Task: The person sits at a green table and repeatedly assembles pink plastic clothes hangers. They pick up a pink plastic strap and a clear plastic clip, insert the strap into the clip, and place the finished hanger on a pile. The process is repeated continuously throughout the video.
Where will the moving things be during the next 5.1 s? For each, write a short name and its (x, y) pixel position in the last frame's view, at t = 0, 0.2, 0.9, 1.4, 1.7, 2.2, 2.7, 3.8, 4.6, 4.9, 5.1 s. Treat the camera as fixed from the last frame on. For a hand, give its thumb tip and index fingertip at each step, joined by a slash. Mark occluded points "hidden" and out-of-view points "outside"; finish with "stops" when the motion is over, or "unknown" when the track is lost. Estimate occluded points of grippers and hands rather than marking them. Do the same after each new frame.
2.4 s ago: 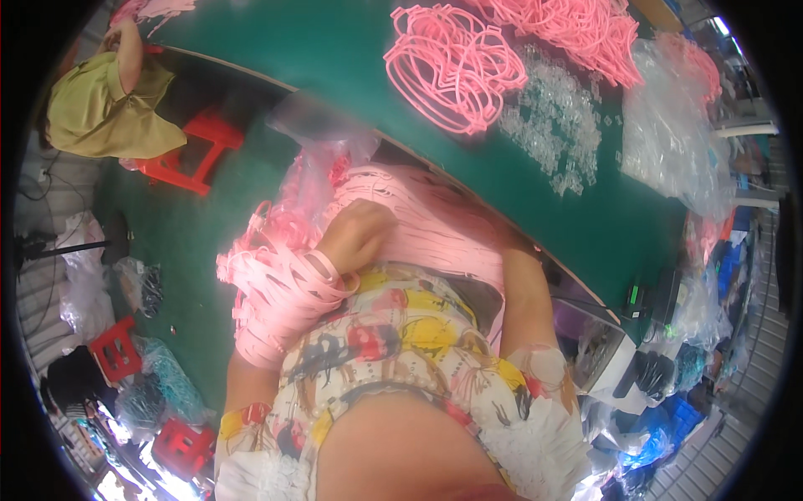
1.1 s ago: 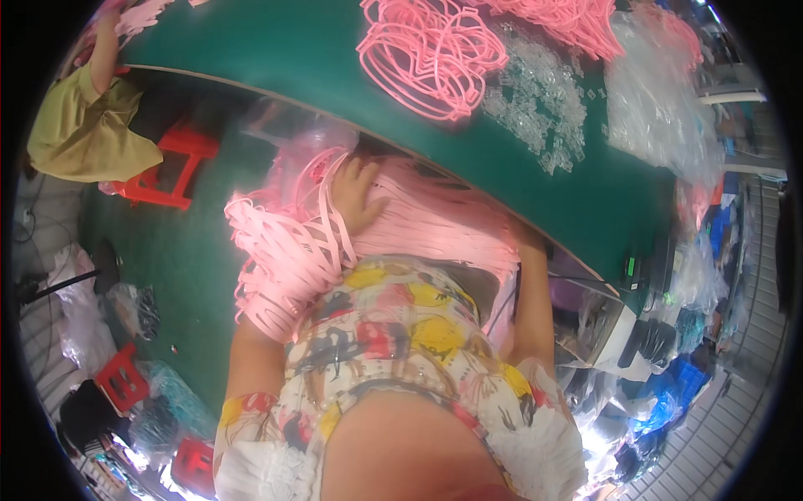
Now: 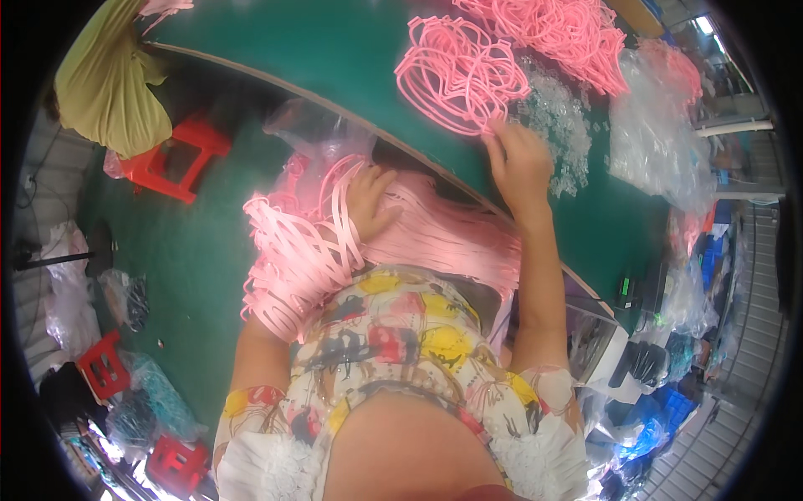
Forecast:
bunch of pink strap loops: (299, 257) (297, 257) (282, 276) (281, 289) (281, 287) (305, 255) (307, 252) (305, 248) (304, 247) (303, 247) (297, 254)
pink cord loop: (449, 110) (455, 109) (409, 222) hidden hidden hidden hidden hidden hidden hidden hidden
flat light pink strap: hidden hidden hidden hidden hidden hidden hidden hidden (474, 209) (481, 223) (467, 230)
left hand: (397, 211)/(391, 172) (397, 211)/(394, 172) (344, 209)/(329, 174) (375, 250)/(384, 236) (378, 249)/(385, 238) (403, 216)/(403, 207) (402, 212)/(399, 204) (400, 208)/(402, 198) (400, 207)/(400, 199) (398, 206)/(399, 198) (391, 205)/(394, 197)
right hand: (488, 135)/(493, 127) (498, 129)/(501, 118) (440, 228)/(430, 225) (446, 184)/(457, 177) (447, 180)/(459, 172) (453, 184)/(466, 173) (470, 215)/(482, 196) (519, 239)/(527, 237) (528, 256)/(533, 252) (535, 282)/(538, 278) (531, 287)/(527, 272)

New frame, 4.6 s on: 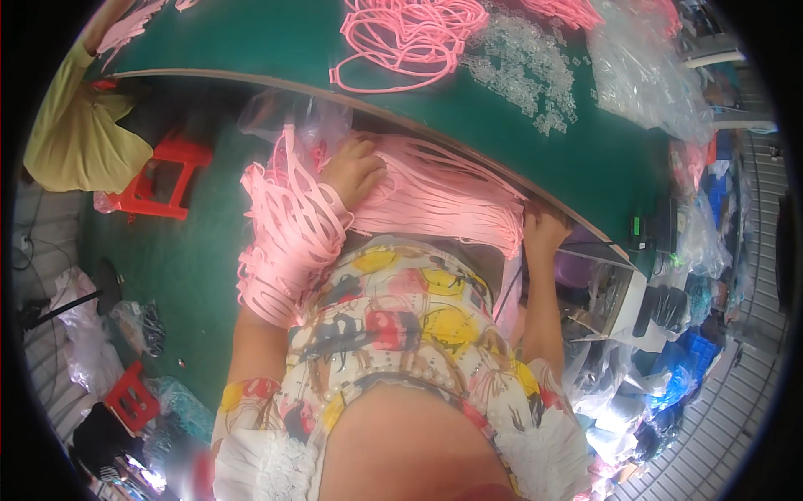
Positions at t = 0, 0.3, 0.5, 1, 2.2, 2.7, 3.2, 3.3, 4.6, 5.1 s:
bunch of pink strap loops: (290, 235) (288, 235) (281, 243) (259, 302) (267, 284) (258, 289) (259, 286) (259, 285) (262, 283) (264, 279)
pink cord loop: hidden hidden hidden (382, 240) (380, 246) (371, 233) (354, 252) (355, 253) hidden hidden
flat light pink strap: (462, 165) (470, 178) (454, 186) (428, 192) hidden (374, 205) (374, 213) (375, 218) (398, 225) (394, 238)
left hand: (380, 175)/(379, 168) (378, 175)/(378, 167) (368, 174)/(371, 166) (357, 243)/(367, 233) (377, 215)/(383, 213) (347, 213)/(361, 213) (348, 224)/(353, 232) (351, 224)/(357, 233) (369, 247)/(366, 254) (375, 253)/(374, 259)
right hand: (526, 205)/(531, 200) (538, 231)/(541, 226) (534, 236)/(527, 220) (442, 230)/(434, 219) (384, 220)/(386, 198) (379, 189)/(372, 197) (390, 201)/(392, 204) (393, 209)/(395, 210) (422, 209)/(411, 201) (413, 229)/(416, 221)

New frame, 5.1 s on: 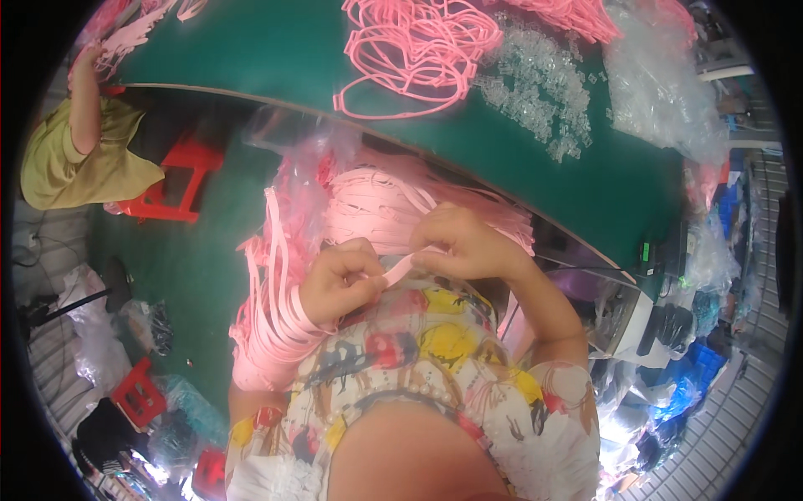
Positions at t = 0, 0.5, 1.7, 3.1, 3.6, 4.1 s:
flat light pink strap: (400, 269) (420, 272) (419, 265) (404, 265) (396, 251) (394, 250)
small clear plastic clip: hidden hidden (511, 140) (401, 257) (397, 254) (392, 255)
left hand: (381, 283)/(381, 288) (396, 289)/(398, 288) (394, 285)/(397, 285) (391, 268)/(400, 245) (389, 262)/(394, 243) (387, 263)/(390, 255)
right hand: (419, 261)/(422, 252) (484, 91)/(481, 81) (518, 139)/(516, 138) (412, 253)/(416, 257) (404, 247)/(403, 243) (400, 256)/(398, 245)

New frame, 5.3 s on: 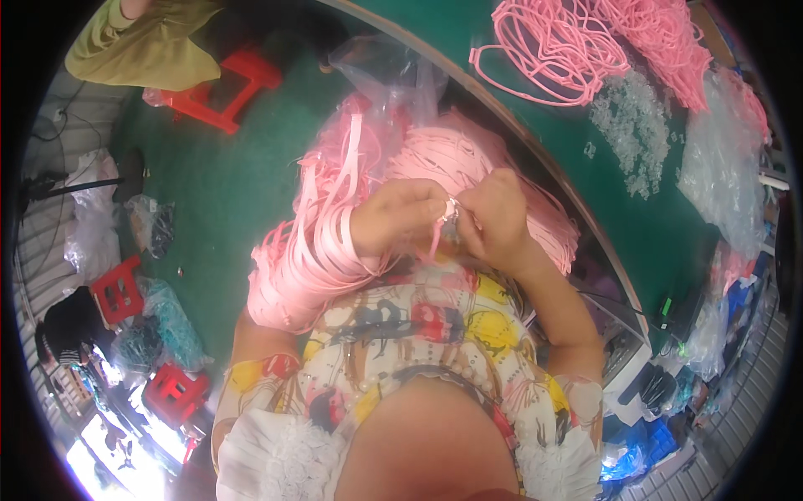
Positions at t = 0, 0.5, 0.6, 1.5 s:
pink cord loop: (437, 237) (481, 182) (503, 153) (670, 177)
flat light pink strap: (452, 207) (456, 155) (494, 188) (479, 195)
left hand: (441, 204)/(446, 218) (423, 166)/(428, 152) (432, 171)/(442, 168) (353, 117)/(374, 90)
right hand: (459, 211)/(461, 206) (517, 201)/(506, 186) (572, 183)/(551, 167) (665, 275)/(661, 252)

